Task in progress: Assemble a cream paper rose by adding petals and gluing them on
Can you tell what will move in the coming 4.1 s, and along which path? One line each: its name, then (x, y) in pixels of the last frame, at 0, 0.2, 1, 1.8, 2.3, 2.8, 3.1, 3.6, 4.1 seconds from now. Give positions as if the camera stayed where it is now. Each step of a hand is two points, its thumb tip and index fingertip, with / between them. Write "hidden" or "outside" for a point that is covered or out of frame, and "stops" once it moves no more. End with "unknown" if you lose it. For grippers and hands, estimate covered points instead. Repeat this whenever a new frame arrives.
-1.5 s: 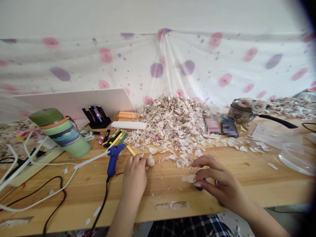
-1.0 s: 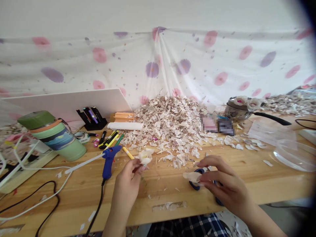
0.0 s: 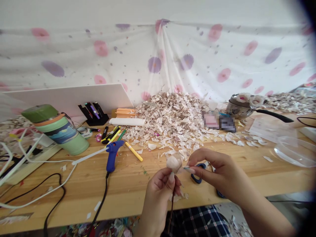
cream paper rose on brown stem: (173, 164) (175, 164) (175, 167) (184, 190) (190, 191) (187, 178) (188, 183) (196, 196) (190, 201)
cream petal: (183, 170) (182, 169) (183, 172) (197, 185) (201, 186) (194, 177) (195, 185) (204, 198) (197, 202)
left hand: (177, 175)/(176, 172) (179, 175)/(179, 173) (187, 180)/(187, 179) (175, 192)/(184, 186) (177, 192)/(187, 186) (177, 190)/(186, 182) (179, 191)/(188, 185) (171, 196)/(177, 174) (183, 186)/(187, 185)
right hand: (187, 167)/(190, 169) (186, 165)/(189, 167) (188, 166)/(190, 167) (192, 202)/(185, 187) (194, 211)/(183, 188) (182, 192)/(178, 175) (184, 183)/(179, 182) (193, 196)/(188, 202) (196, 204)/(191, 199)

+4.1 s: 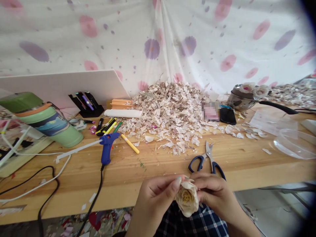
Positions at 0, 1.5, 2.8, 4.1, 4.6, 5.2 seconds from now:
cream paper rose on brown stem: (187, 198) (189, 185) (190, 188) (196, 226) (190, 195) (178, 178)
cream petal: (195, 196) (197, 184) (200, 187) hidden (199, 195) (189, 176)
left hand: (180, 180)/(184, 179) (176, 172)/(180, 172) (194, 194)/(193, 173) (198, 232)/outside (184, 200)/(194, 205) (174, 182)/(179, 181)
right hand: (193, 198)/(188, 193) (191, 185)/(181, 175) (184, 181)/(183, 187) (214, 220)/(193, 198) (196, 215)/(185, 184) (193, 176)/(185, 168)

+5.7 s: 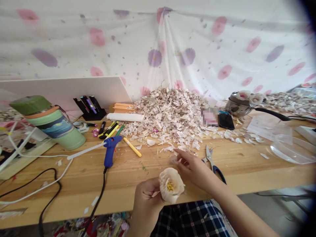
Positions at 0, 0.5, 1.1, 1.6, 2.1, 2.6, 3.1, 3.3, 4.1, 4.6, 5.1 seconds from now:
cream paper rose on brown stem: (171, 185) (175, 188) (177, 191) (185, 200) (149, 178) (151, 166) (153, 165) (153, 162) (151, 157) (148, 155) (152, 155)
cream petal: (151, 142) (151, 142) (151, 142) (151, 142) (151, 142) (151, 142) (151, 142) (153, 141) (174, 153) (170, 177) (171, 175)
left hand: (179, 189)/(176, 191) (181, 186)/(183, 191) (179, 186)/(179, 188) (174, 190)/(185, 193) (154, 178)/(150, 173) (154, 173)/(150, 172) (159, 176)/(160, 178) (159, 173)/(161, 175) (157, 167)/(158, 166) (157, 163)/(156, 162) (158, 165)/(159, 163)
right hand: (178, 161)/(173, 151) (179, 214)/(175, 183) (173, 194)/(166, 184) (175, 201)/(173, 197) (166, 163)/(157, 154) (158, 145)/(156, 147) (157, 146)/(155, 147) (159, 143)/(157, 145) (177, 148)/(176, 148) (172, 147)/(170, 150) (175, 174)/(176, 179)

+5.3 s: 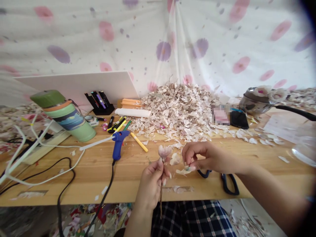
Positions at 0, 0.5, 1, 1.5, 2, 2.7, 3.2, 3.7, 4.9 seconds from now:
cream paper rose on brown stem: (164, 153) (174, 158) (177, 161) (174, 158) (174, 159) (174, 159) (184, 172) (189, 176) (193, 179)
cream petal: (185, 170) (179, 162) (182, 162) (181, 159) (179, 163) (180, 161) (191, 171) (199, 174) (192, 172)
left hand: (166, 160)/(170, 161) (174, 164)/(174, 184) (177, 170)/(180, 182) (172, 169)/(179, 172) (173, 172)/(174, 184) (176, 169)/(181, 180) (182, 190)/(187, 180) (185, 190)/(186, 177) (189, 164)/(193, 162)
right hand: (187, 168)/(188, 168) (179, 156)/(181, 156) (181, 154)/(182, 154) (180, 152)/(182, 151) (180, 158)/(182, 158) (180, 151)/(179, 150) (182, 194)/(177, 175) (180, 190)/(176, 187) (190, 185)/(189, 194)

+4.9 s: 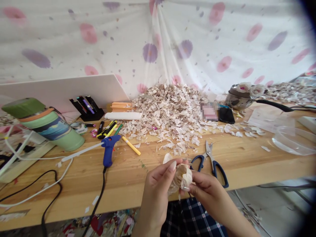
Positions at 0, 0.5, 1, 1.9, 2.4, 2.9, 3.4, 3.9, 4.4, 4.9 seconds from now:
cream paper rose on brown stem: (183, 178) (177, 184) (185, 149) (189, 150) (195, 149) (169, 151) (162, 153) stops
cream petal: (167, 159) (167, 159) (167, 159) (167, 159) (167, 160) (161, 154) (172, 166) (175, 169) (179, 165) (179, 163)
cream petal: (179, 171) (168, 162) (160, 163) (151, 159) stops
left hand: (177, 163)/(181, 160) (163, 155)/(165, 153) (157, 156)/(158, 153) (150, 161)/(150, 153) (164, 160)/(168, 159) (159, 157)/(157, 153) (162, 170)/(166, 156) (165, 172)/(171, 161) stops
right hand: (180, 184)/(180, 192) (180, 190)/(179, 193) (183, 156)/(184, 165) (187, 159)/(188, 168) (193, 158)/(194, 168) (171, 160)/(172, 167) (172, 169)/(169, 163) (179, 166)/(174, 166) (175, 169)/(174, 163) (186, 165)/(182, 160)

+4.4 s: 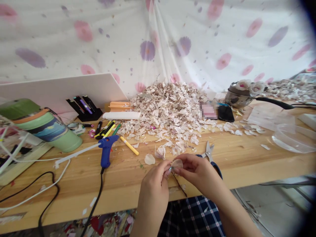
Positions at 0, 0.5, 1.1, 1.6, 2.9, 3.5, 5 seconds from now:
left hand: (163, 172)/(171, 161) (164, 170)/(171, 162) (167, 169)/(172, 161) (166, 171)/(174, 163) (173, 169)/(177, 168) (173, 168)/(175, 167) (173, 170)/(173, 166)
right hand: (174, 170)/(172, 163) (184, 165)/(181, 160) (185, 164)/(183, 155) (182, 165)/(181, 160) (180, 167)/(174, 170) (178, 170)/(173, 168) (180, 167)/(174, 176)

